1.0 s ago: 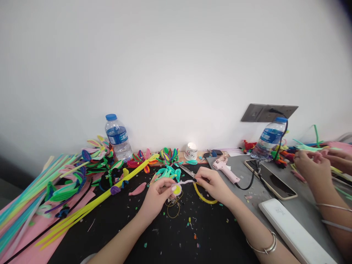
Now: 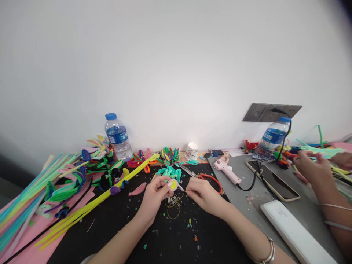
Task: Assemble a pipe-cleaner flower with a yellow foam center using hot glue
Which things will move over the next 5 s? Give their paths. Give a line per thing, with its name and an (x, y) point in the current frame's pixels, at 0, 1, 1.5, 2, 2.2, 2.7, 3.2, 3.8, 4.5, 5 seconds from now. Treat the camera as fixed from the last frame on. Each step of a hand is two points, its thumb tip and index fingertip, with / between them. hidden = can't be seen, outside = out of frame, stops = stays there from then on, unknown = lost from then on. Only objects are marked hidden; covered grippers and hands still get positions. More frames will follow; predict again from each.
yellow-centered flower with pale lilac pipe cleaner: (173, 185) (176, 187) (177, 187) (179, 186) (179, 187) (180, 187) (180, 186) (181, 183) (180, 188) (180, 188)
left hand: (174, 183)/(171, 181) (177, 185)/(173, 182) (178, 186)/(174, 183) (179, 188)/(174, 182) (180, 189)/(174, 182) (181, 189)/(176, 180) (180, 189)/(176, 179) (178, 192)/(176, 177) (178, 196)/(179, 185) (179, 196)/(176, 179)
right hand: (187, 190)/(189, 198) (183, 195)/(185, 203) (182, 194)/(182, 203) (183, 191)/(183, 200) (183, 191)/(183, 200) (182, 192)/(185, 197) (180, 192)/(184, 191) (182, 189)/(184, 189) (181, 193)/(184, 196) (182, 192)/(184, 195)

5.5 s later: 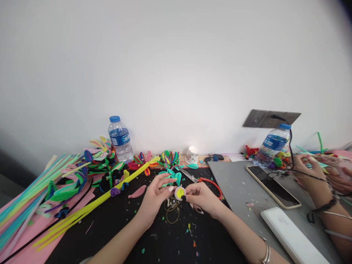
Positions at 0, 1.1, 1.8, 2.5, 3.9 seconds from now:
left hand: (173, 186)/(170, 176) (166, 181)/(164, 173) (171, 184)/(166, 177) (165, 179)/(164, 185) (182, 200)/(181, 188)

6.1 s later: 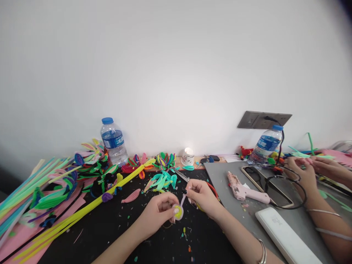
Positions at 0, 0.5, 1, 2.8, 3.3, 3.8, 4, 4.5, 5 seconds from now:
yellow-centered flower with pale lilac pipe cleaner: (178, 212) (173, 199) (170, 194) stops
pink hot glue gun: (242, 191) (242, 191) (240, 189) (196, 188) (194, 190) stops
left hand: (182, 210)/(178, 207) (175, 198)/(171, 194) (173, 192)/(167, 188) stops
right hand: (183, 192)/(189, 194) (225, 178)/(221, 170) (244, 193)/(242, 184) (197, 201)/(186, 193) (196, 198)/(197, 199) (196, 201)/(189, 197) (195, 200)/(190, 197) (196, 201)/(189, 197) (198, 201)/(187, 196)

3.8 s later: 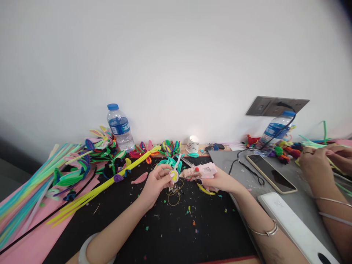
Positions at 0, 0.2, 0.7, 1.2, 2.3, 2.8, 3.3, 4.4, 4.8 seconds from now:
right hand: (200, 184)/(194, 180) (200, 183)/(194, 180) (200, 184)/(193, 181) (203, 184)/(192, 180) (203, 183)/(206, 183) stops

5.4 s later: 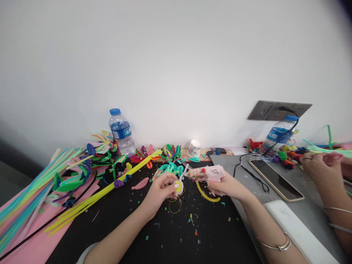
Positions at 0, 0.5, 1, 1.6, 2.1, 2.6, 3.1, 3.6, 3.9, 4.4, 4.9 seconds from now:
yellow-centered flower with pale lilac pipe cleaner: (178, 187) (178, 187) (178, 186) (178, 186) (178, 186) (177, 186) (178, 186) (184, 198) (185, 199) (177, 185) (176, 182)
pink hot glue gun: (211, 173) (213, 171) (209, 174) (209, 174) (212, 172) (222, 156) (224, 168) (228, 170) stops
left hand: (180, 185)/(177, 181) (180, 185)/(177, 181) (180, 184)/(177, 181) (179, 185)/(176, 181) (180, 185)/(176, 181) (179, 184)/(176, 180) (180, 184)/(177, 180) (188, 196)/(184, 194) (188, 197)/(185, 194) (180, 183)/(177, 179) (178, 181)/(172, 176)
right hand: (205, 184)/(207, 186) (207, 182)/(212, 186) (205, 186)/(205, 185) (206, 186)/(209, 186) (207, 182)/(211, 186) (222, 162)/(222, 159) (228, 173)/(229, 169) (201, 177)/(205, 186) (199, 180)/(202, 186) (195, 182)/(198, 191) (191, 184)/(194, 194)

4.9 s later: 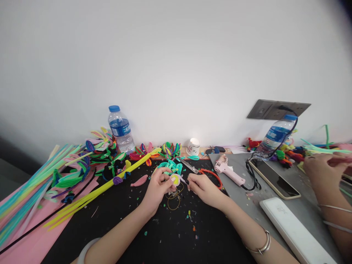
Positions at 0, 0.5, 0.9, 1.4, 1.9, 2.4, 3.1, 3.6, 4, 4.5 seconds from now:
left hand: (177, 178)/(171, 173) (177, 179)/(171, 172) (178, 178)/(171, 172) (180, 179)/(173, 172) (181, 180)/(174, 174) (183, 183)/(177, 175) (183, 182)/(178, 175) (182, 181)/(174, 176) (182, 182)/(173, 176) (181, 185)/(177, 176)
right hand: (189, 182)/(192, 191) (187, 182)/(189, 191) (186, 180)/(190, 187) (185, 180)/(189, 187) (185, 179)/(188, 188) (185, 180)/(187, 189) (187, 179)/(189, 188) (186, 181)/(186, 189) stops

